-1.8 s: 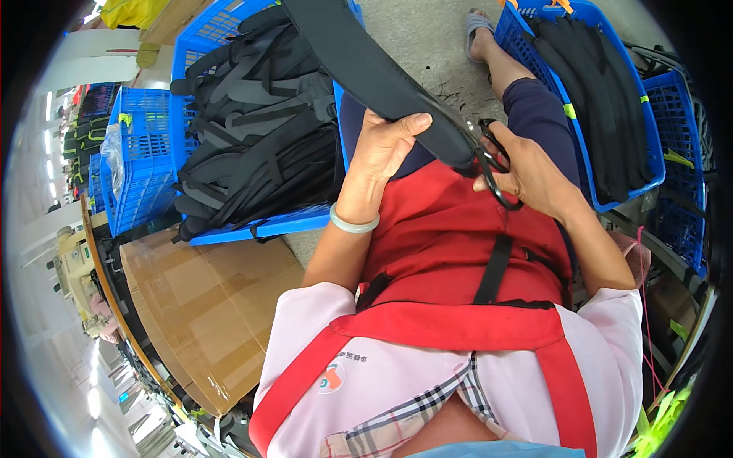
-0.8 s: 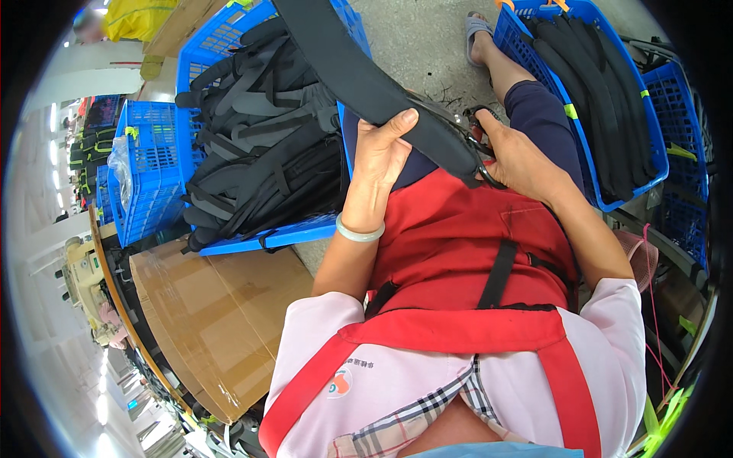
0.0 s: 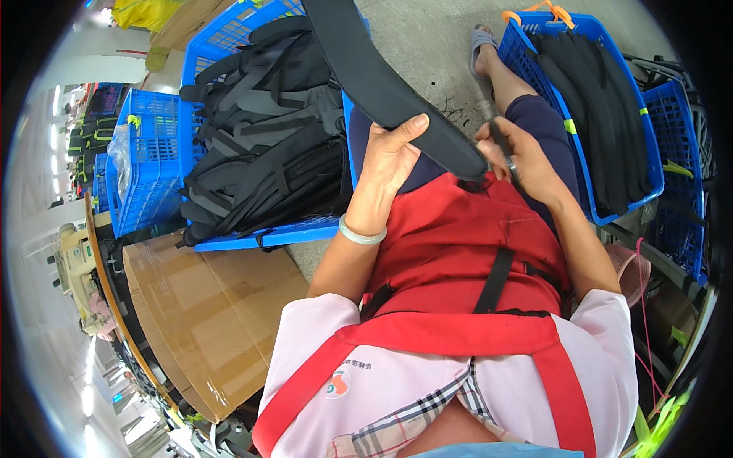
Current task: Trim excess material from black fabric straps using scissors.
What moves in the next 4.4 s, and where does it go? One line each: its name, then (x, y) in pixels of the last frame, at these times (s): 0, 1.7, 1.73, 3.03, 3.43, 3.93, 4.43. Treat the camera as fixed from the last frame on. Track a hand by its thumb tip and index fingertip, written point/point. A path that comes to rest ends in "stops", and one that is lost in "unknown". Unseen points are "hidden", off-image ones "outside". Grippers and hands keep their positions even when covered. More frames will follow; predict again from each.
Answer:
black-handled scissors: (490, 118) (462, 134) (462, 133) (522, 112) (538, 111) (505, 141) (493, 134)
curved black padded strap: (376, 86) (397, 108) (397, 107) (413, 112) (417, 84) (400, 80) (390, 76)
left hand: (423, 122)/(414, 101) (410, 111)/(407, 102) (410, 111)/(407, 102) (378, 72)/(392, 66) (416, 71)/(410, 56) (446, 109)/(438, 96) (446, 120)/(439, 100)
right hand: (477, 154)/(483, 147) (467, 159)/(474, 141) (466, 158)/(473, 139) (512, 126)/(511, 135) (516, 149)/(522, 137) (486, 155)/(492, 148) (503, 182)/(512, 149)

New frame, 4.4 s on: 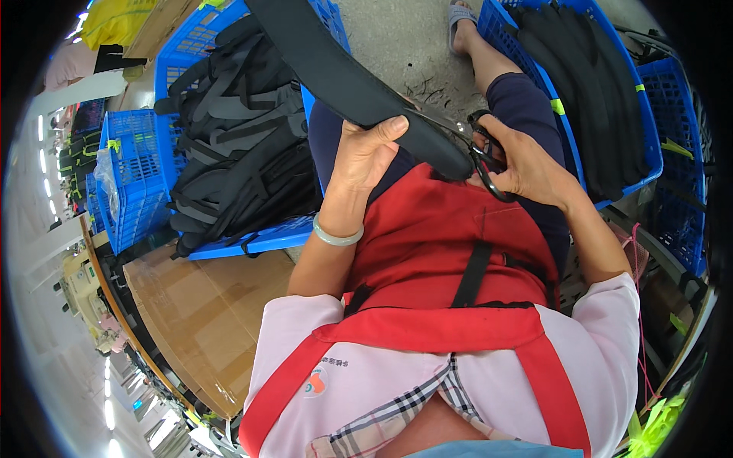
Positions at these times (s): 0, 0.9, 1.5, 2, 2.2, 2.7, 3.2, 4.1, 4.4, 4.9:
black-handled scissors: (464, 131) (485, 113) (476, 122) (480, 147) (478, 146) (478, 148) (479, 150) (630, 128) (617, 93) (622, 107)
curved black padded strap: (339, 82) (351, 87) (326, 75) (322, 75) (326, 76) (322, 78) (330, 80) (633, 79) (637, 75) (628, 75)
left hand: (405, 123)/(396, 101) (396, 112)/(385, 94) (414, 118)/(408, 100) (412, 123)/(405, 99) (414, 126)/(407, 101) (410, 125)/(402, 99) (415, 130)/(408, 105) (467, 157)/(476, 136) (454, 156)/(462, 139) (455, 166)/(464, 154)
right hand: (475, 183)/(485, 145) (467, 145)/(469, 145) (466, 169)/(479, 150) (474, 200)/(492, 166) (473, 205)/(492, 163) (476, 208)/(498, 163) (476, 196)/(503, 178) (621, 107)/(618, 105) (603, 97)/(608, 103) (622, 123)/(631, 123)

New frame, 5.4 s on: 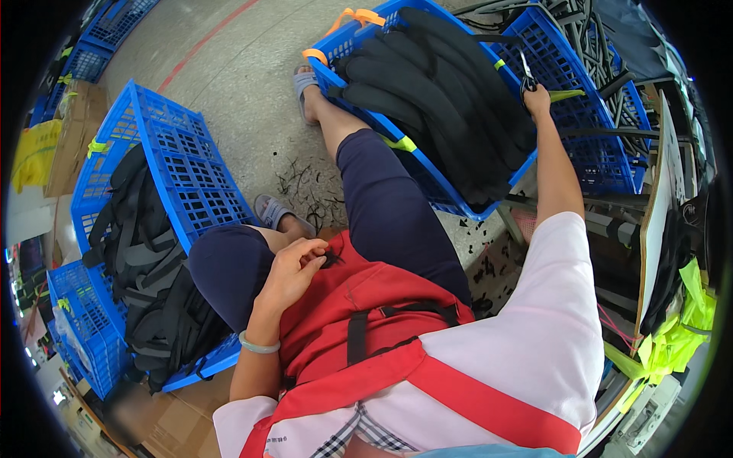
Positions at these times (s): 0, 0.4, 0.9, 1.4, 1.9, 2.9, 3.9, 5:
black-handled scissors: (528, 76) (472, 77) (422, 126) (373, 142) (363, 144) (258, 246) (257, 253) (281, 278)
curved black padded strap: (493, 71) (450, 55) hidden hidden hidden hidden hidden hidden
curved black padded strap: hidden hidden (163, 268) (187, 239) (143, 224) (218, 286) (132, 292) (183, 291)
left hand: (321, 260)/(324, 247) (317, 261)/(319, 249) (183, 281)/(181, 274) (186, 251)/(176, 245) (154, 250)/(139, 243) (233, 308)/(222, 293) (244, 301)/(228, 293) (238, 294)/(225, 287)
right hand: (516, 86)/(523, 88) (464, 86)/(472, 83) (407, 131)/(408, 125) (384, 154)/(382, 142) (370, 157)/(370, 147) (262, 292)/(266, 276) (261, 291)/(266, 275) (306, 322)/(308, 277)

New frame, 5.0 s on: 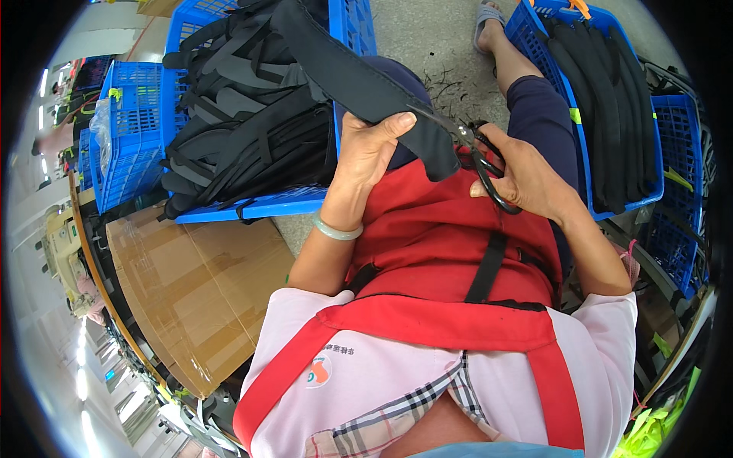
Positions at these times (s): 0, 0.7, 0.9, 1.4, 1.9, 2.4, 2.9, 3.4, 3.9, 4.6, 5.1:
black-handled scissors: (464, 134) (458, 129) (455, 129) (456, 131) (452, 128) (458, 130) (458, 131) (459, 126) (456, 127) (473, 124) (466, 119)
curved black padded strap: (344, 74) (342, 78) (342, 73) (345, 74) (347, 75) (354, 77) (354, 79) (363, 70) (362, 74) (363, 68) (362, 66)
left hand: (410, 118)/(400, 101) (410, 120)/(401, 103) (416, 124)/(407, 107) (413, 119)/(404, 102) (416, 126)/(409, 107) (419, 128)/(412, 109) (416, 124)/(407, 107) (398, 103)/(395, 92) (402, 106)/(397, 99) stops
right hand: (467, 191)/(484, 152) (457, 186)/(479, 144) (456, 186)/(478, 138) (457, 178)/(479, 148) (451, 179)/(473, 145) (458, 192)/(478, 144) (456, 178)/(476, 154) (459, 179)/(480, 142) (455, 189)/(475, 140) (470, 162)/(485, 142) (470, 166)/(481, 139)

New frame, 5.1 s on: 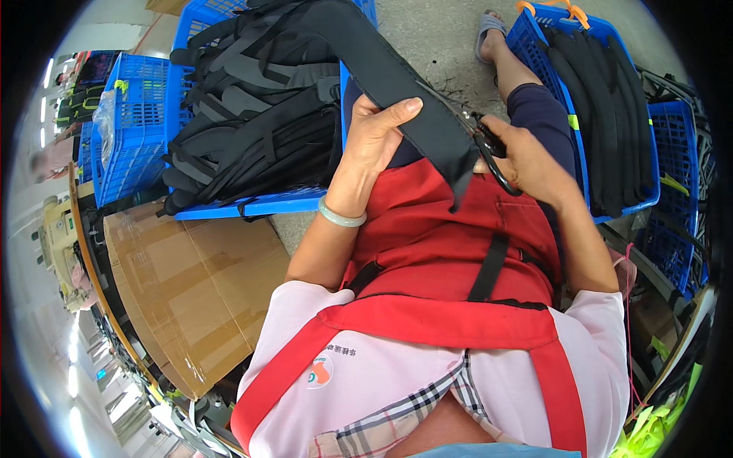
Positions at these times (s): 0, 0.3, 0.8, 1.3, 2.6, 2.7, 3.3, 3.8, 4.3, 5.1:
left hand: (413, 103)/(408, 92) (413, 109)/(409, 97) (413, 110)/(408, 96) (414, 112)/(409, 98) (417, 103)/(408, 91) (416, 103)/(409, 92) (408, 100)/(403, 90) (410, 98)/(405, 88) (412, 99)/(407, 86) (408, 87)/(401, 77)
right hand: (474, 165)/(484, 139) (480, 163)/(483, 127) (479, 157)/(477, 124) (476, 151)/(478, 125) (462, 166)/(482, 140) (456, 167)/(481, 142) (459, 176)/(482, 142) (460, 165)/(485, 148) (450, 160)/(476, 142) (449, 158)/(476, 131)

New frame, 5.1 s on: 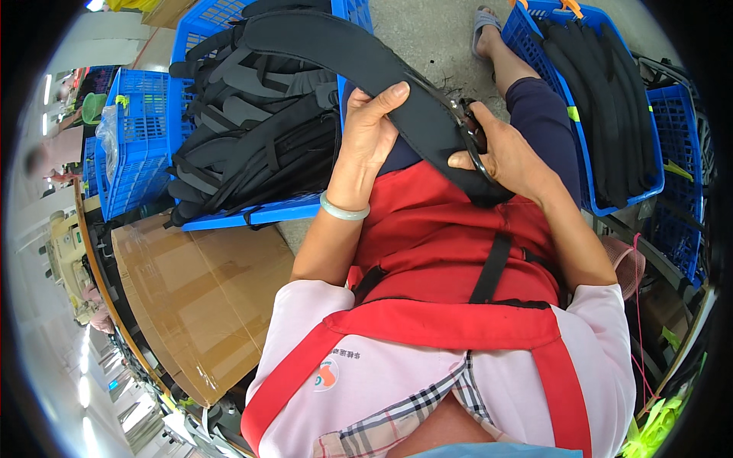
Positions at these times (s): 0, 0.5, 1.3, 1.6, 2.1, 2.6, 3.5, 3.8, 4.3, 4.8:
left hand: (405, 89)/(397, 79) (407, 91)/(402, 82) (405, 90)/(397, 79) (403, 91)/(396, 80) (399, 90)/(392, 80) (408, 93)/(402, 81) (412, 85)/(403, 76) (413, 88)/(405, 77) (419, 81)/(411, 70) (408, 76)/(399, 61)

